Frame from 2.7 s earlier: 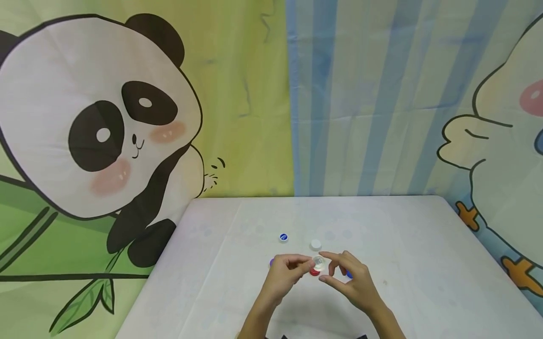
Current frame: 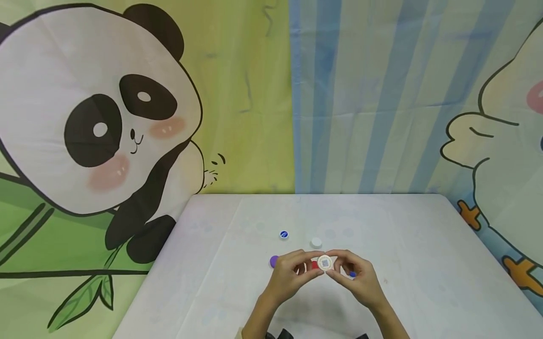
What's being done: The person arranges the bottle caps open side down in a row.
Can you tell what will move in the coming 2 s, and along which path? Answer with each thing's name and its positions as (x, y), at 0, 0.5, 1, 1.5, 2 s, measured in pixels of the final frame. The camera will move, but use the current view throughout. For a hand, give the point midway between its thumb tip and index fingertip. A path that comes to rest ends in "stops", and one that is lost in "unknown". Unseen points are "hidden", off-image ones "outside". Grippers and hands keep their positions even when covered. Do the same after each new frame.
white bottle cap with QR code: (325, 263) (337, 248) (347, 237) (352, 243) (352, 248)
left hand: (322, 266) (333, 249) (345, 238) (350, 245) (348, 251)
right hand: (328, 265) (338, 251) (349, 239) (354, 245) (352, 249)

